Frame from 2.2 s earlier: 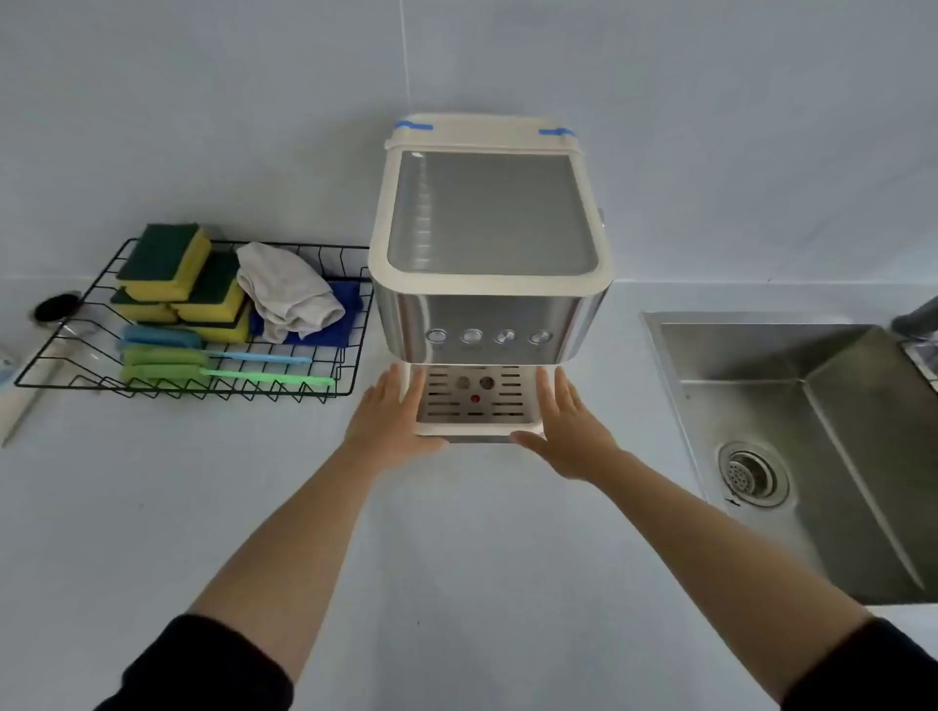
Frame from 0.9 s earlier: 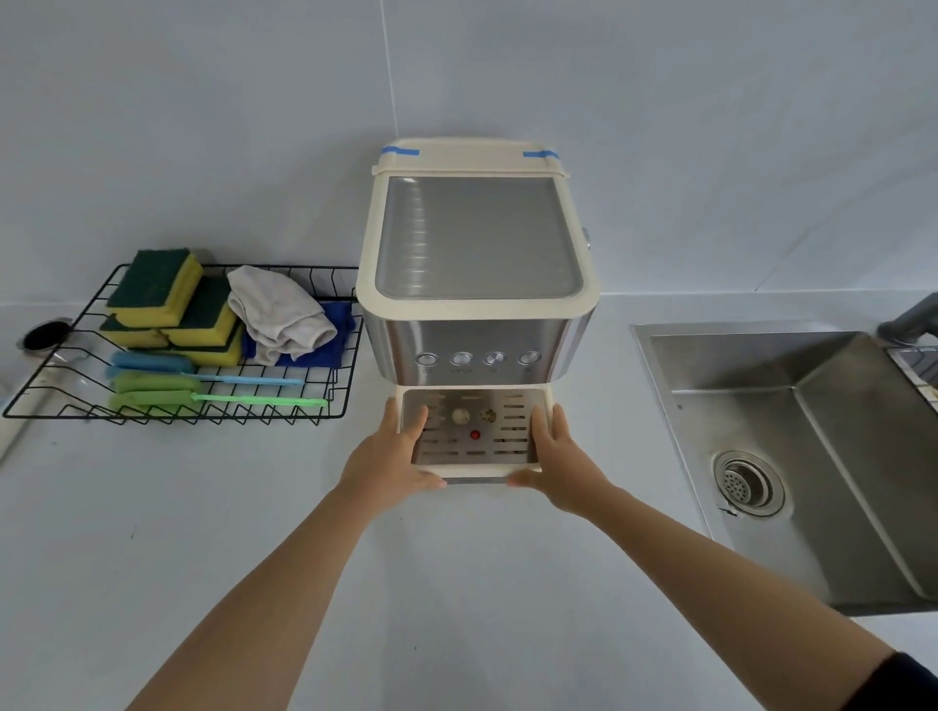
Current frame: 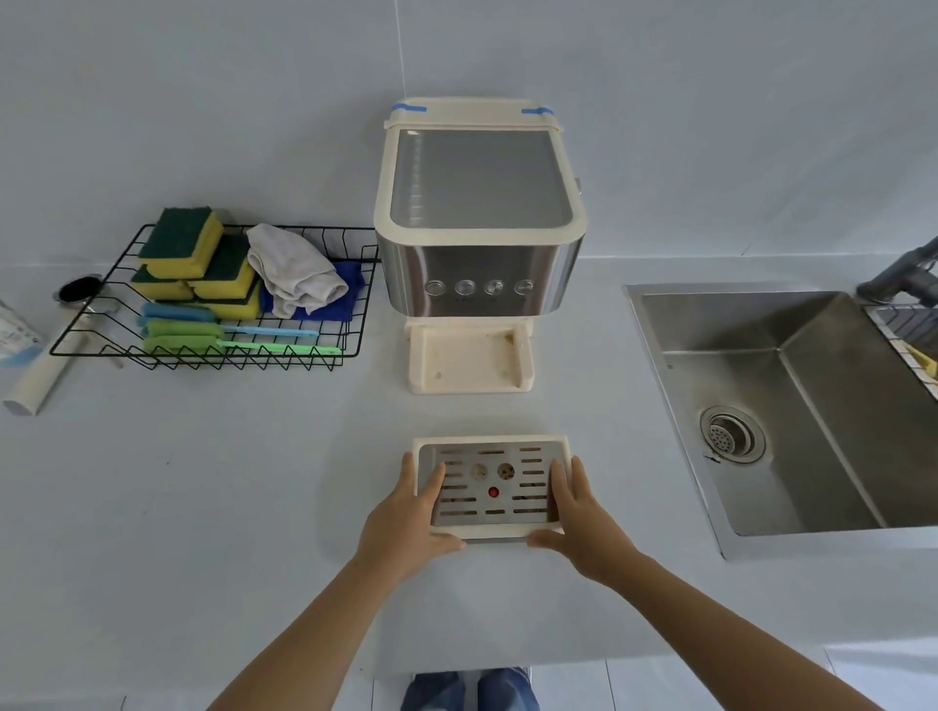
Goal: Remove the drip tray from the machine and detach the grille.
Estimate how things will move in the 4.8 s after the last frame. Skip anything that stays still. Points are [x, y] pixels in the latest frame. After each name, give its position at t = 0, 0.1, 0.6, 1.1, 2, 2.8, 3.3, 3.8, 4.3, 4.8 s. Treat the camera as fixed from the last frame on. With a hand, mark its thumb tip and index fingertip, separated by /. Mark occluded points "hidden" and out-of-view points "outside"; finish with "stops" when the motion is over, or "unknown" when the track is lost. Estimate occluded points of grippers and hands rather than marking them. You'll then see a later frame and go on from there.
slotted metal grille: [492, 485] [493, 490] [494, 491] [494, 491] [524, 449] [606, 408] stops
left hand: [467, 532]/[441, 450] [468, 538]/[442, 454] [471, 531]/[446, 448] [487, 527]/[487, 465] [520, 480]/[518, 429] [606, 432]/[596, 394] [593, 436]/[583, 406] [574, 440]/[557, 363] [492, 497]/[460, 399] [464, 549]/[432, 438]
right hand: [525, 532]/[554, 450] [525, 538]/[554, 455] [522, 542]/[546, 452] [511, 524]/[504, 476] [541, 481]/[533, 435] [625, 434]/[615, 398] [615, 436]/[607, 404] [599, 427]/[601, 361] [535, 499]/[555, 398] [517, 549]/[568, 439]

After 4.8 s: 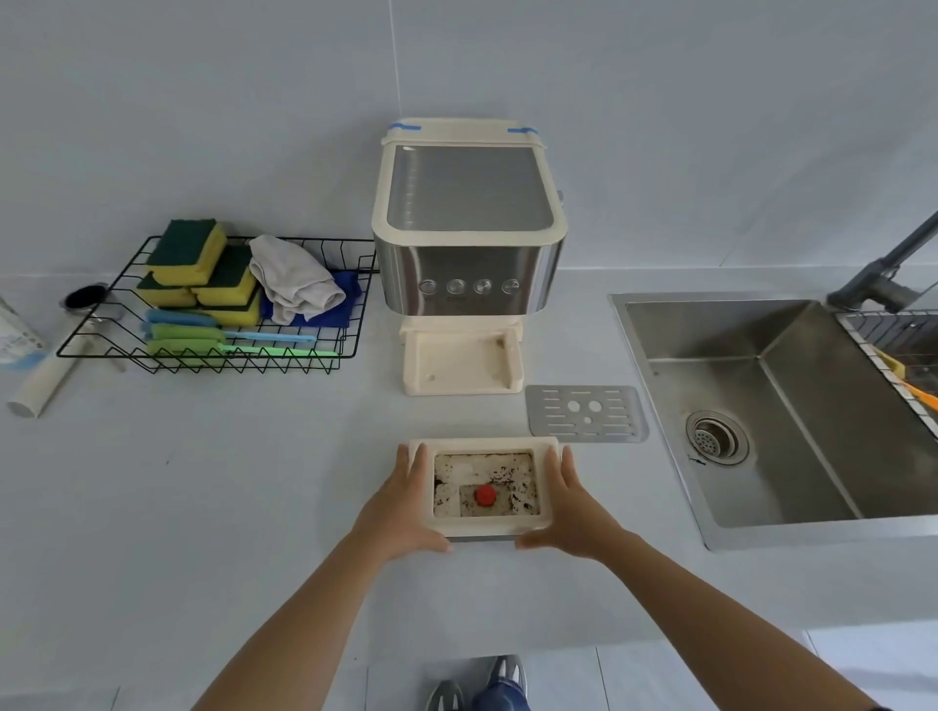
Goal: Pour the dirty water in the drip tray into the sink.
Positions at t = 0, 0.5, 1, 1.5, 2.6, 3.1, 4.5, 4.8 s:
cream plastic drip tray: [484, 488] [504, 476] [587, 425] [734, 364] [850, 322] [839, 318] [796, 341] [809, 322]
left hand: [457, 540]/[425, 435] [471, 522]/[439, 417] [555, 469]/[527, 355] [724, 401]/[674, 309] [853, 331]/[801, 271] [836, 315]/[787, 267] [804, 290]/[726, 307] [826, 270]/[744, 284]
right hand: [508, 540]/[556, 435] [528, 530]/[568, 426] [614, 480]/[653, 390] [768, 412]/[779, 333] [895, 350]/[873, 323] [885, 331]/[862, 324] [846, 314]/[835, 333] [862, 292]/[843, 317]

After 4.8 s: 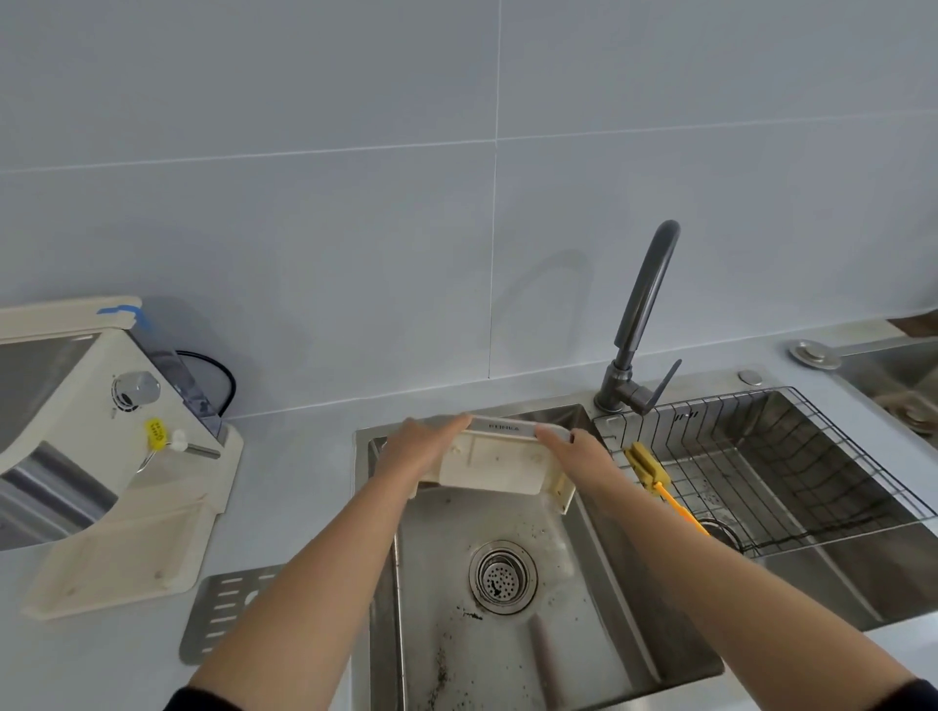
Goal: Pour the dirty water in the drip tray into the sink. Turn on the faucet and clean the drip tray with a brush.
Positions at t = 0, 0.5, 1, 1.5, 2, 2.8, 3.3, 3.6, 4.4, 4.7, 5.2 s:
cream plastic drip tray: [497, 460] [494, 510] [503, 486] [495, 528] [491, 442] [500, 434] [527, 446] [542, 438] [559, 441] [568, 441] [567, 443]
left hand: [470, 413]/[425, 426] [468, 456]/[455, 473] [471, 445]/[434, 451] [467, 484]/[427, 489] [464, 440]/[425, 408] [437, 404]/[435, 409] [476, 425]/[475, 422] [490, 427]/[492, 427] [508, 437]/[504, 439] [515, 437]/[513, 439] [511, 441]/[515, 441]
right hand: [533, 425]/[549, 442] [529, 470]/[547, 492] [540, 456]/[564, 466] [533, 495]/[560, 501] [555, 413]/[548, 436] [573, 446]/[570, 430] [594, 447]/[596, 431] [643, 405]/[645, 397] [663, 358]/[657, 374] [665, 371]/[665, 376] [671, 375]/[669, 383]

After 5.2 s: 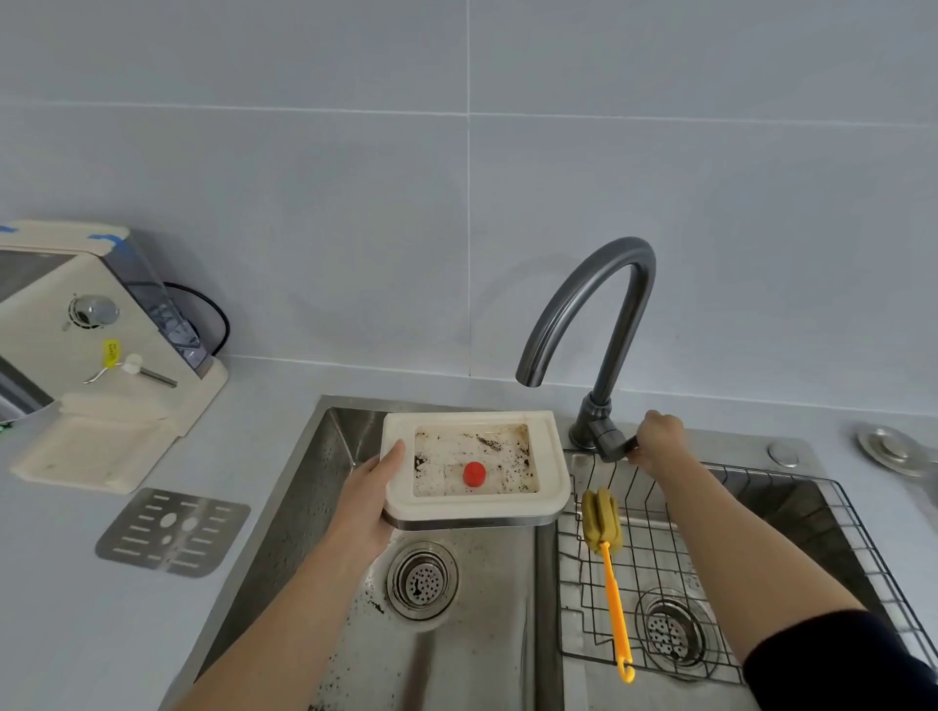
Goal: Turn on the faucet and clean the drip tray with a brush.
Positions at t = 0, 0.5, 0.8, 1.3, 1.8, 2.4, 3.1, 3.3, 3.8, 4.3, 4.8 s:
cream plastic drip tray: [475, 468] [473, 468] [473, 468] [473, 483] [468, 494] [458, 481] [469, 470] [478, 479] [507, 485] [530, 477] [527, 457]
yellow sponge brush with orange handle: [608, 570] [608, 570] [608, 570] [608, 570] [608, 570] [611, 556] [637, 491] [606, 479] [568, 485] [546, 469] [526, 449]
left hand: [408, 448]/[418, 449] [407, 450]/[417, 448] [408, 449]/[418, 448] [409, 460]/[420, 458] [407, 470]/[418, 467] [393, 459]/[405, 455] [408, 449]/[420, 444] [417, 460]/[431, 459] [441, 457]/[455, 458] [468, 444]/[487, 440] [467, 419]/[490, 410]
right hand: [652, 425]/[641, 433] [654, 428]/[642, 438] [653, 430]/[640, 438] [650, 431]/[637, 439] [621, 465]/[645, 455] [622, 588]/[616, 590] [673, 564]/[655, 537] [644, 545]/[628, 495] [626, 534]/[591, 476] [617, 518]/[575, 462] [583, 487]/[552, 443]

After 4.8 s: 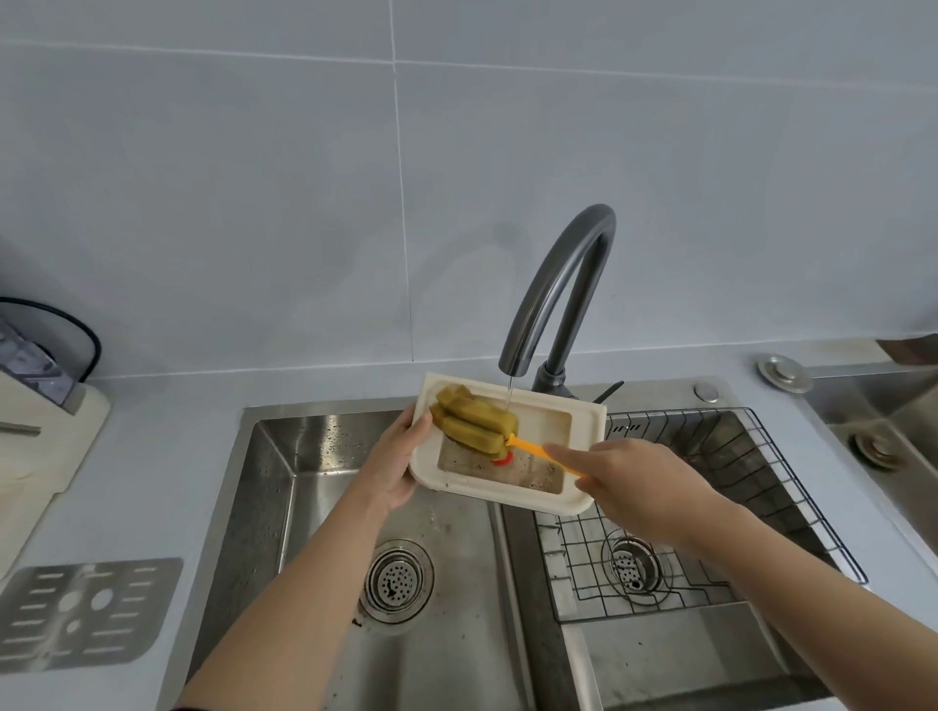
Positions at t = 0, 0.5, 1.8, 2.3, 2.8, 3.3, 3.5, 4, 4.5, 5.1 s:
cream plastic drip tray: [507, 444] [475, 435] [428, 423] [428, 426] [431, 421] [455, 456] [483, 471] [523, 479] [534, 469] [496, 435]
yellow sponge brush with orange handle: [506, 437] [471, 458] [497, 460] [512, 443] [513, 460] [550, 468] [564, 480] [566, 480] [537, 463] [516, 468]
left hand: [444, 419]/[455, 400] [413, 412]/[422, 391] [363, 396]/[367, 373] [367, 397]/[367, 376] [376, 395]/[372, 372] [393, 427]/[396, 414] [415, 443]/[423, 438] [457, 457]/[466, 452] [468, 435]/[477, 429] [439, 406]/[438, 385]
right hand: [572, 466]/[532, 427] [542, 470]/[495, 442] [594, 452]/[522, 435] [595, 454]/[538, 425] [584, 481]/[546, 459] [619, 493]/[584, 479] [630, 502]/[597, 487] [637, 521]/[600, 486] [606, 495]/[562, 461] [596, 474]/[541, 452]

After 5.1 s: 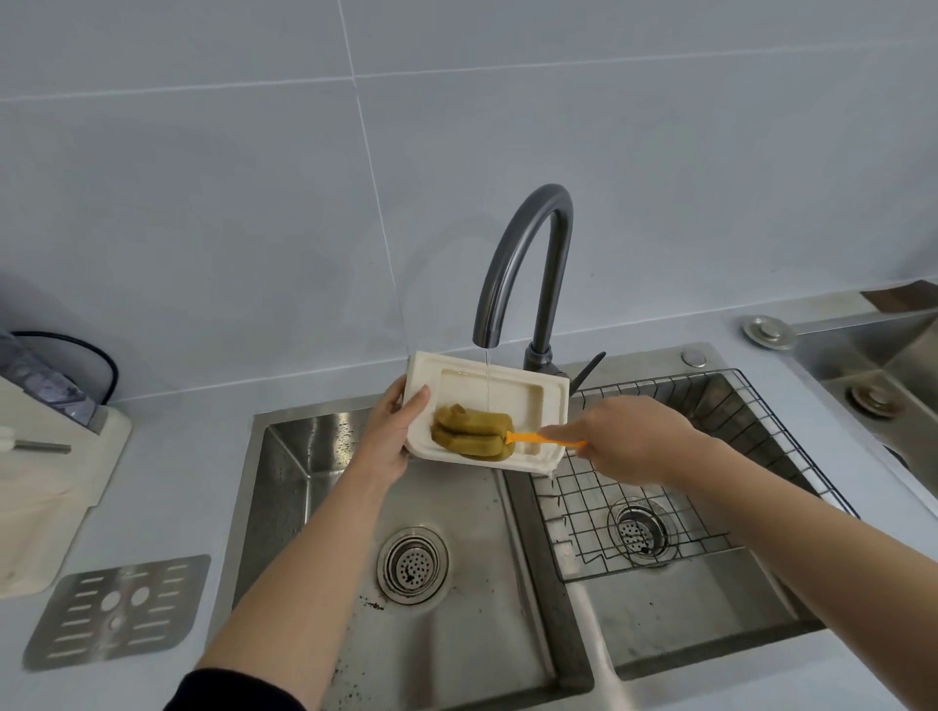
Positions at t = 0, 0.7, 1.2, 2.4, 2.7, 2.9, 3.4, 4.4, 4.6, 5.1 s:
cream plastic drip tray: [487, 412] [452, 406] [420, 402] [418, 387] [424, 396] [426, 406] [452, 421] stops
yellow sponge brush with orange handle: [503, 435] [495, 431] [507, 417] [548, 443] [560, 428] [581, 426] [610, 455] [586, 500] stops
left hand: [430, 389]/[428, 371] [395, 383]/[389, 367] [365, 382]/[359, 365] [385, 372]/[363, 347] [377, 378]/[365, 361] [363, 391]/[365, 387] [382, 401]/[397, 407] stops
right hand: [576, 433]/[525, 420] [583, 419]/[517, 411] [580, 422]/[536, 411] [611, 439]/[597, 453] [627, 435]/[598, 444] [646, 441]/[616, 444] [642, 481]/[647, 489] [574, 460]/[601, 436] [563, 390]/[592, 369] [550, 346]/[592, 353]

